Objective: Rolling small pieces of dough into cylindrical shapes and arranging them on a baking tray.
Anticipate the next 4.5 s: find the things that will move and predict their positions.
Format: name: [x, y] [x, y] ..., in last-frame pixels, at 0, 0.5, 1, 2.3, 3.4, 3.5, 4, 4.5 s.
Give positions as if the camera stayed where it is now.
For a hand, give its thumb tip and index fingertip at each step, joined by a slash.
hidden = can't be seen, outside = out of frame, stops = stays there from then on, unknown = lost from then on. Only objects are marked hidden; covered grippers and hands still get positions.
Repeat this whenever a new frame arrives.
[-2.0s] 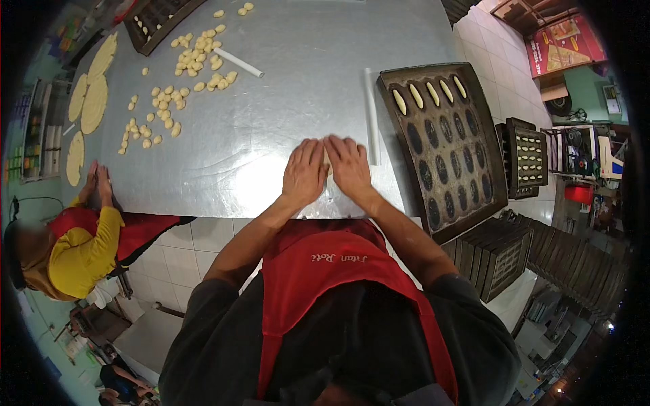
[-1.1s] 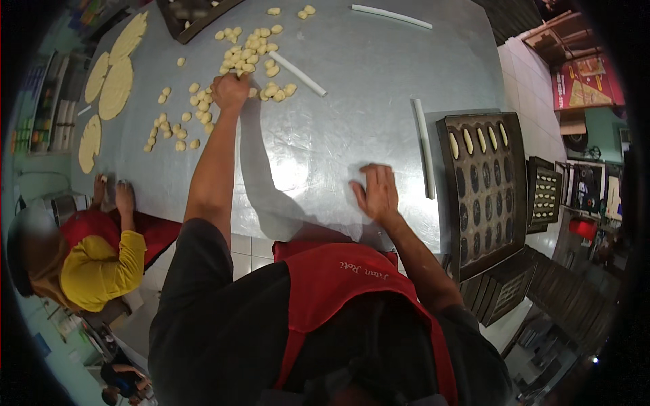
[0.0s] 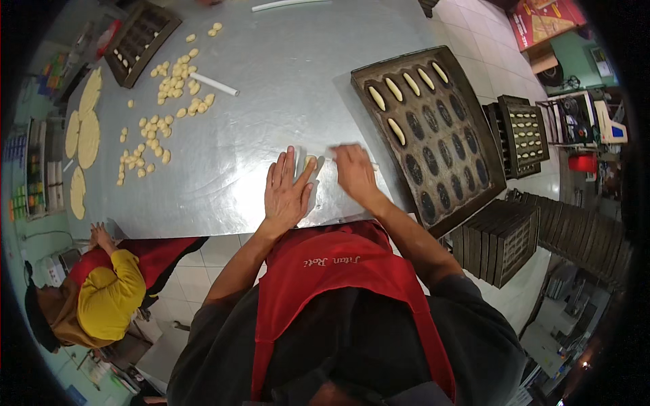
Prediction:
white rolling pin: [340, 158] [307, 182] [338, 120] [338, 120] [318, 171] [333, 140] [363, 109] [363, 109]
small dough piece: [311, 161] [312, 164] [310, 171] [437, 96] [415, 121] stops
small dough piece: hidden hidden hidden [248, 169] [315, 161] [314, 164] hidden hidden
left hand: [309, 183]/[308, 158] [307, 186]/[300, 158] [312, 200]/[310, 180] [252, 167]/[248, 164] [316, 203]/[316, 177] [318, 196]/[318, 176] [305, 191]/[304, 176] [198, 110]/[190, 107]
right hand: [336, 158]/[337, 143] [325, 182]/[327, 164] [328, 191]/[320, 178] [428, 112]/[433, 107] [330, 180]/[334, 166] [343, 158]/[345, 146] [313, 164]/[307, 147] [286, 144]/[298, 118]

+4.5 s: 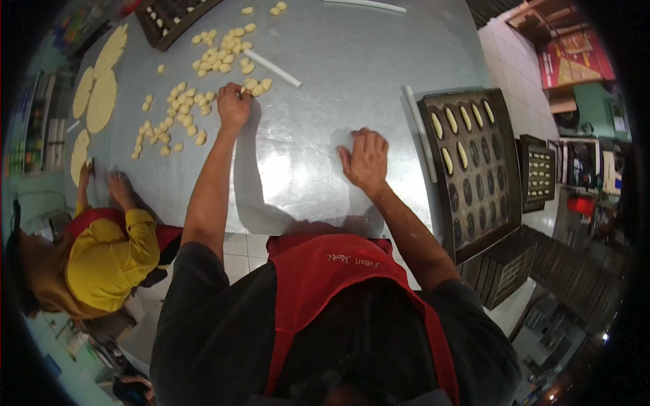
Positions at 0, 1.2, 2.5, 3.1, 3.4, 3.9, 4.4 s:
white rolling pin: [421, 133] [398, 153] [414, 122] [414, 122] [414, 122] [416, 123] [368, 166]
small dough piece: [244, 90] [367, 176] hidden [362, 189] [472, 136] [490, 150] [490, 150]
small dough piece: hidden hidden hidden [244, 121] [265, 165] [373, 173] [368, 175]
left hand: [244, 90]/[235, 84] [359, 193]/[368, 177] [309, 170]/[307, 157] [248, 118]/[237, 118] [269, 162]/[260, 156] [370, 173]/[367, 156] [353, 143]/[348, 113]
right hand: [342, 149]/[359, 126] [397, 164]/[404, 152] [340, 198]/[351, 165] [366, 198]/[370, 179] [471, 145]/[477, 139] [402, 146]/[408, 131] [370, 160]/[377, 141]

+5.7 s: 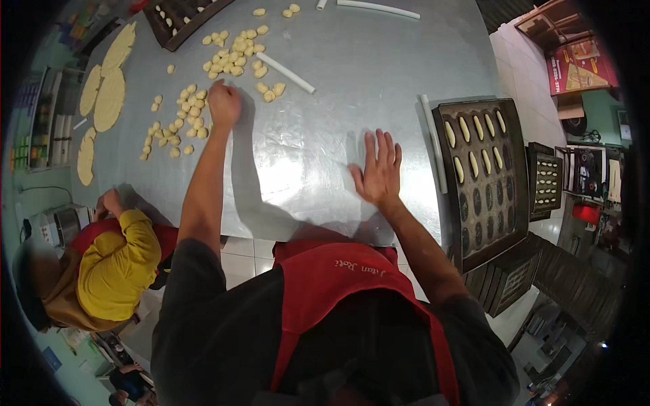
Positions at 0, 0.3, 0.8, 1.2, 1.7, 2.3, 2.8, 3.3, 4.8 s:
white rolling pin: [436, 143] [436, 143] [436, 143] [436, 143] [383, 181] [428, 142] [428, 142] [428, 142] [388, 187]
small dough piece: hidden [371, 193] [537, 147] [507, 155] stops
small dough piece: hidden hidden [284, 161] [368, 182] [368, 183] [370, 188] hidden hidden [463, 204]
small dough piece: hidden hidden hidden hidden hidden hidden hidden [261, 86] [367, 179]
left hand: [233, 85]/[225, 82] [221, 66]/[205, 65] [273, 153]/[267, 150] [357, 184]/[352, 170] [353, 164]/[343, 135] [364, 191]/[363, 169] [322, 193]/[320, 186] [264, 88]/[258, 83] [362, 171]/[358, 142]
right hand: [350, 170]/[369, 140] [370, 200]/[375, 180] [525, 156]/[529, 151] [428, 154]/[432, 138] [371, 180]/[369, 165] [378, 181]/[370, 165] [342, 194]/[345, 167] [335, 176]/[348, 146] [379, 185]/[379, 171]

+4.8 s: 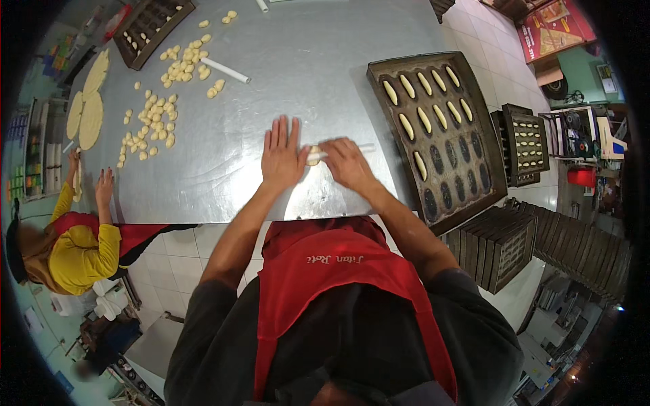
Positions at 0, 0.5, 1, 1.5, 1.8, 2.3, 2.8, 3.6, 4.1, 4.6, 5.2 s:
white rolling pin: [323, 153] [346, 145] [367, 123] [367, 123] [367, 123] [367, 123] [357, 138] [364, 121] stops
small dough piece: [314, 155] [315, 159] [312, 171] [308, 168] [306, 166] [470, 148] [439, 157] stops
small dough piece: hidden hidden hidden hidden [199, 85] [245, 158] [322, 161] [322, 161] hidden hidden [464, 130]
left hand: [306, 147]/[297, 119] [314, 190]/[316, 165] [303, 197]/[307, 182] [199, 91]/[193, 89] [205, 84]/[199, 87] [243, 160]/[239, 151] [314, 170]/[318, 156] [319, 173]/[319, 152] [283, 167]/[281, 158] [195, 76]/[189, 82] [224, 151]/[220, 145]
right hand: [325, 159]/[322, 144] [343, 158]/[349, 147] [314, 168]/[315, 160] [285, 152]/[299, 123] [294, 165]/[303, 143] [446, 154]/[460, 147] [353, 146]/[358, 132] [336, 159]/[333, 144] [300, 168]/[306, 143] [296, 156]/[307, 136] [451, 145]/[460, 138]

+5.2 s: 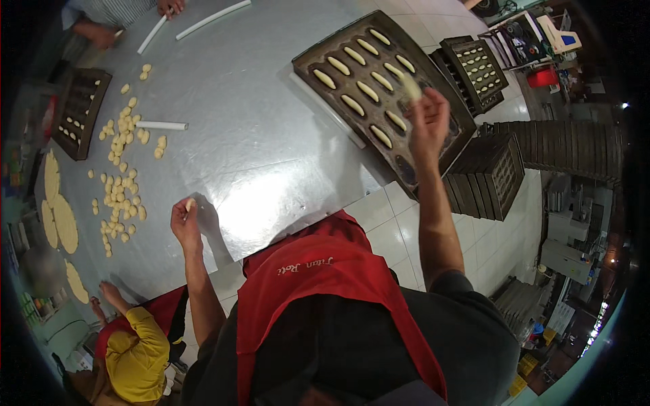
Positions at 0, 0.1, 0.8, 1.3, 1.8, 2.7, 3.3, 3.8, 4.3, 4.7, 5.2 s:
white rolling pin: [328, 110] [328, 110] [298, 179] [294, 165] [318, 116] [318, 116] [318, 116] [297, 183] [290, 157] [293, 111] [293, 111]
small dough piece: [410, 87] [443, 96] [410, 109] stops
small dough piece: [190, 204] [201, 202] [286, 174] [284, 176] [282, 186] [286, 186] [412, 92] [420, 97] stops
small dough piece: hidden hidden hidden hidden hidden [187, 189] [231, 203] [281, 184] [281, 183] [277, 193] [278, 188]
left hand: [193, 201]/[188, 197] [204, 199]/[198, 194] [280, 182]/[267, 157] [295, 209]/[286, 185] [291, 213]/[287, 196] [188, 188]/[183, 186] [238, 199]/[233, 190] [272, 188]/[255, 164] [284, 198]/[271, 178] [290, 213]/[282, 195] [175, 162]/[167, 159]
right hand: [404, 106]/[410, 96] [426, 107]/[432, 96] [304, 180]/[296, 165] [309, 178]/[306, 163] [292, 182]/[279, 165] [298, 183]/[294, 172] [401, 109]/[399, 95] [301, 183]/[293, 172] [300, 172]/[294, 158] [292, 187]/[282, 181] [248, 187]/[242, 156]

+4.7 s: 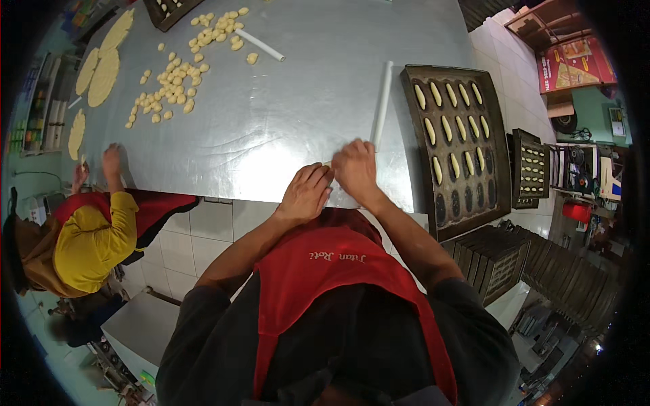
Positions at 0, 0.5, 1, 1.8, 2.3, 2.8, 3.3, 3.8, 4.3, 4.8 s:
white rolling pin: [382, 106] [382, 106] [382, 106] [399, 109] [358, 137] [390, 113] [390, 113] [390, 113] [390, 113] [436, 122]
small dough piece: [327, 164] [332, 160] [337, 156] [491, 159] stops
small dough piece: hidden hidden [259, 108] [333, 151] [335, 150] [342, 152] [376, 159] [412, 167] [447, 177] [444, 206]
small dough piece: hidden hidden hidden hidden hidden hidden hidden [228, 108] [298, 141] [347, 147]
left hand: [326, 188]/[330, 169] [249, 83]/[243, 76] [259, 109]/[255, 103] [332, 156]/[331, 137] [324, 123]/[319, 93] [336, 164]/[335, 142] [292, 157]/[291, 144] [232, 107]/[225, 105] [303, 144]/[301, 134] [343, 155]/[347, 141]
right hand: [340, 168]/[335, 158] [304, 144]/[316, 114] [349, 164]/[350, 154] [378, 115]/[389, 107] [345, 144]/[348, 128] [352, 155]/[350, 137] [315, 155]/[321, 129] [310, 150]/[321, 127] [442, 193]/[452, 186] [388, 129]/[400, 116]

